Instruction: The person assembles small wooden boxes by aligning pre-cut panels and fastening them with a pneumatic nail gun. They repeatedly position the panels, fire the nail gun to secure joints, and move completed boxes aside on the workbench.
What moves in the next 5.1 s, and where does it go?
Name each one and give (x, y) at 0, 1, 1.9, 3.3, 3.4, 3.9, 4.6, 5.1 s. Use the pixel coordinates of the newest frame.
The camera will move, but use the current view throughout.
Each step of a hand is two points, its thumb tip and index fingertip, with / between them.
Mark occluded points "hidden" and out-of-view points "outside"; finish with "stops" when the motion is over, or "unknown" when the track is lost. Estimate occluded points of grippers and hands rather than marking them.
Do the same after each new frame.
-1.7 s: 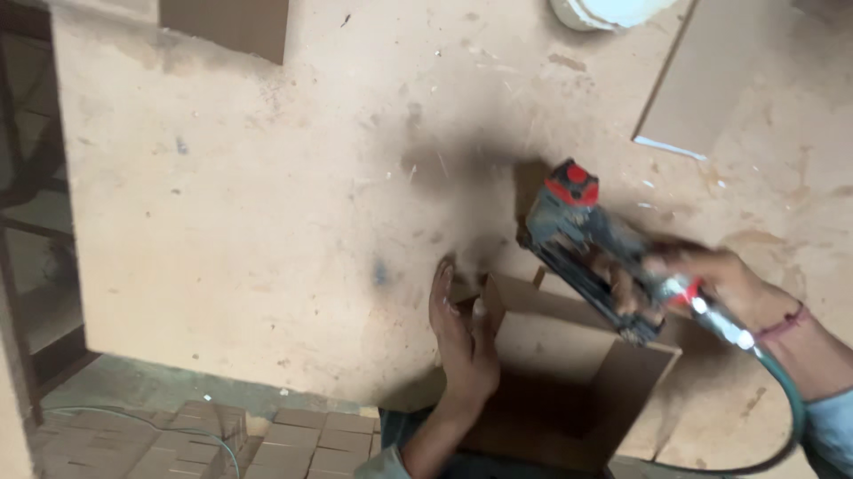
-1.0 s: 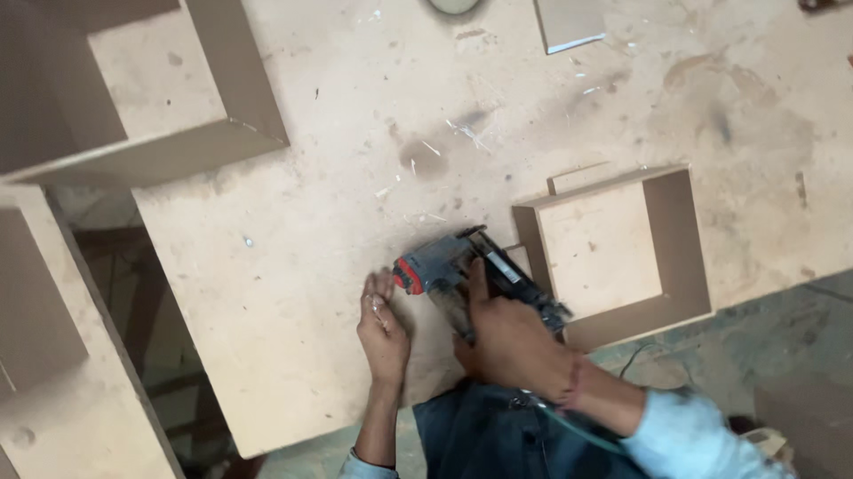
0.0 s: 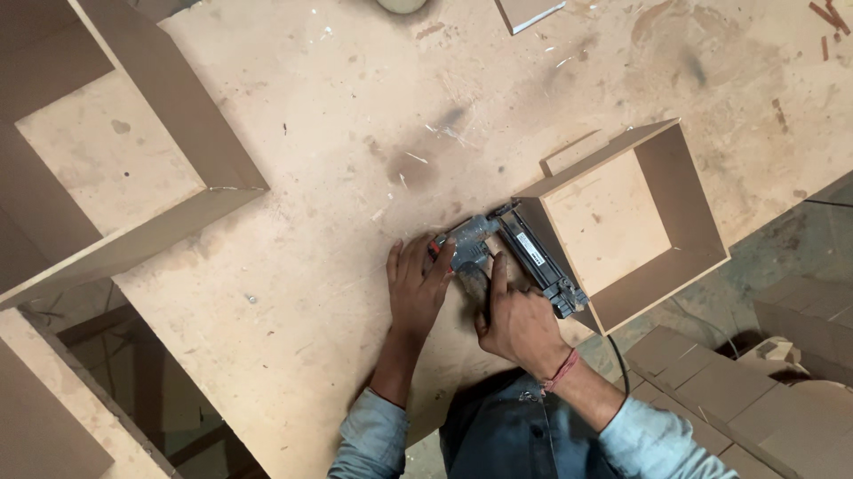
grey and red pneumatic nail gun: (496, 255) (499, 253) (751, 328) (667, 235) (666, 235) (680, 237) (701, 244) (672, 265)
square wooden box frame: (624, 226) (624, 226) (646, 178) (746, 78) (744, 76) (729, 74) (740, 83) (643, 165)
left hand: (452, 274)/(450, 240) (452, 271)/(450, 240) (547, 289)/(568, 234) (685, 180)/(739, 152) (684, 181)/(739, 152) (688, 179)/(733, 154) (759, 177)/(745, 157) (641, 211)/(631, 194)
right hand: (484, 315)/(508, 254) (491, 322)/(517, 251) (735, 366)/(802, 322) (663, 257)/(650, 238) (662, 256)/(650, 238) (674, 261)/(666, 242) (690, 269)/(685, 250) (667, 300)/(664, 253)

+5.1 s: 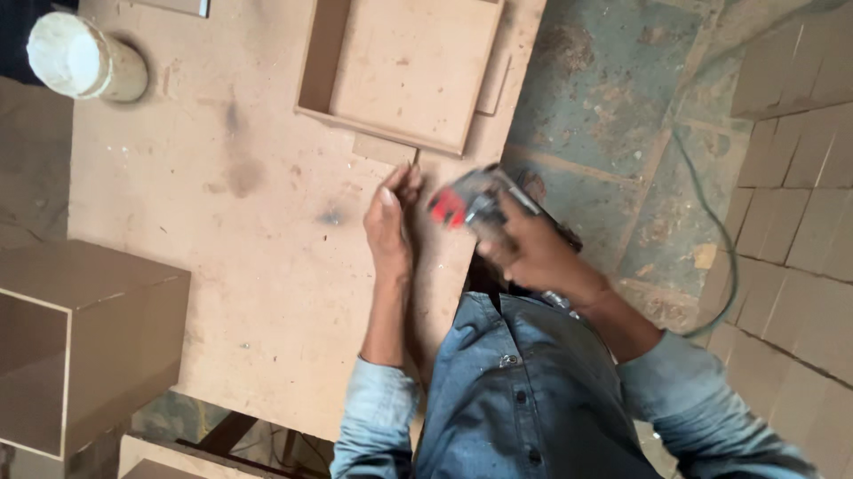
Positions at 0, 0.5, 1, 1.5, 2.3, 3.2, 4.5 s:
grey and red pneumatic nail gun: (490, 210) (478, 264) (476, 266) (476, 267) (526, 269) outside hidden
square wooden box frame: (403, 64) (403, 64) (403, 64) (403, 64) (403, 64) (442, 134) outside
left hand: (397, 191)/(408, 168) (439, 251)/(426, 247) (432, 257)/(421, 253) (430, 260)/(420, 254) (446, 249)/(420, 208) (465, 257)/(456, 231) (116, 385)/outside
right hand: (485, 253)/(489, 197) (447, 308)/(466, 266) (440, 316)/(463, 269) (441, 323)/(462, 272) (529, 294)/(556, 245) outside (31, 299)/(17, 269)

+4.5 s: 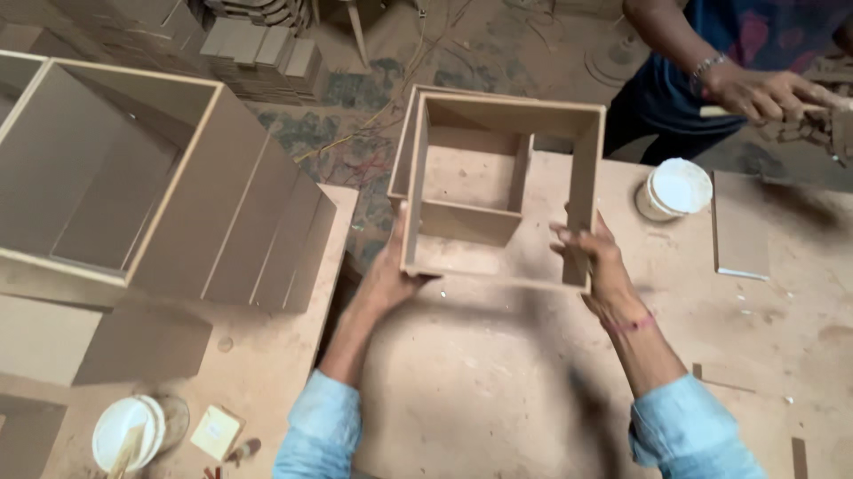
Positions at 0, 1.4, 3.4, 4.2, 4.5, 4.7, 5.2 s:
square wooden box frame: (504, 190) (508, 136) stops
plain wooden panel: hidden hidden outside (648, 461) outside (654, 465) (674, 471)
wooden panel with glued ends: hidden hidden (843, 289) (843, 289) (843, 289) (843, 289) outside
left hand: (440, 277)/(400, 203) (410, 259)/(397, 243) unknown
right hand: (572, 236)/(569, 206) (597, 215)/(595, 192) outside outside outside outside outside

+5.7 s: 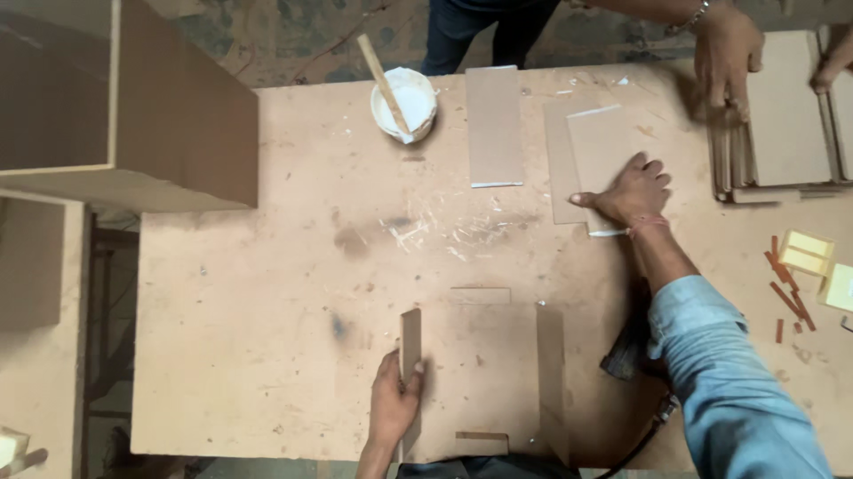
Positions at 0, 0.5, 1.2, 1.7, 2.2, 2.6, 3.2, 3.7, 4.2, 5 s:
plain wooden panel: (411, 373) (411, 378) (405, 383) stops
plain wooden panel: (552, 379) (552, 379) (552, 379) (552, 379) (506, 380) (545, 393) (547, 395) (548, 399) (540, 396) (534, 389)
wooden panel with glued ends: (494, 126) (502, 137) (475, 310) (467, 316) (476, 309) (477, 315) (483, 315) (482, 318) (478, 316) (474, 314)
wooden panel with glued ends: (606, 169) (598, 196) stops
left hand: (418, 368)/(409, 352) (415, 362)/(408, 346) (411, 357)/(404, 307) (412, 358)/(409, 307) (408, 356)/(407, 305) (410, 354)/(408, 306) (412, 356)/(410, 303) (411, 352)/(415, 302) (410, 351)/(412, 302) (411, 345)/(409, 314)
right hand: (574, 198)/(644, 161) (467, 160)/(530, 134) (521, 326)/(509, 309) (503, 331)/(494, 316) (467, 367)/(522, 329) (552, 370)/(560, 331) (548, 359)/(554, 308) (549, 351)/(553, 312) (549, 345)/(547, 307) (537, 335)/(545, 311)

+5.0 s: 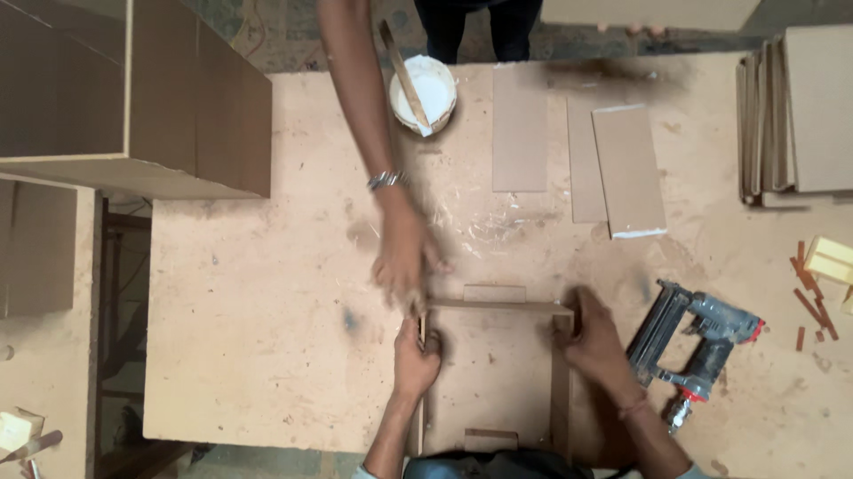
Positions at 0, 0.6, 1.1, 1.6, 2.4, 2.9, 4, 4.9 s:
grey and red pneumatic nail gun: (693, 339) (693, 339) (693, 339) (693, 339) (693, 339) (693, 339) (693, 339) (720, 347)
plain wooden panel: (422, 379) (445, 365) (445, 365) (442, 376) (436, 355) (439, 356) stops
plain wooden panel: (562, 383) (576, 397) (576, 397) (576, 397) (576, 397) (576, 397) (645, 445) (661, 441)
wooden panel with glued ends: (497, 307) (504, 292) stops
wooden panel with glued ends: (520, 128) (509, 136) (609, 472) (502, 468) (500, 441) (499, 436) (528, 461) (536, 469)
left hand: (429, 336)/(425, 304) (361, 353)/(365, 349) (395, 352)/(394, 357) outside/(453, 432) (424, 450)/(436, 420) (430, 437)/(438, 422) outside/(607, 431) (599, 456)/(614, 426)
right hand: (556, 323)/(564, 299) (493, 156)/(520, 148) outside/(600, 456) (500, 472)/(500, 459) (499, 439)/(495, 435) (496, 426)/(508, 423) (595, 461)/(596, 449) (700, 358)/(718, 358)

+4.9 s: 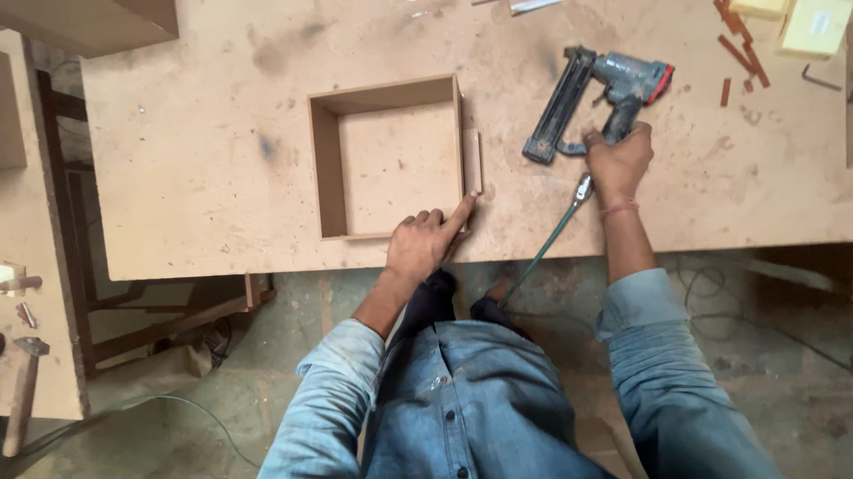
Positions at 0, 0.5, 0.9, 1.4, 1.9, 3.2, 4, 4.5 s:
grey and red pneumatic nail gun: (602, 101) (534, 243) (522, 260) (522, 257) (522, 257) (528, 261) (519, 270) (498, 276)
left hand: (467, 231)/(473, 192) (465, 235)/(473, 193) (464, 231)/(472, 195) (467, 233)/(474, 195) (459, 237)/(472, 193) (461, 214)/(462, 174) (440, 250)/(453, 252) (464, 277)/(457, 271)
right hand: (593, 129)/(617, 128) (552, 253)/(541, 238) (531, 278)/(520, 263) (530, 277)/(521, 259) (529, 279)/(523, 262) (537, 288)/(527, 265) (509, 283)/(508, 254) (484, 328)/(488, 277)

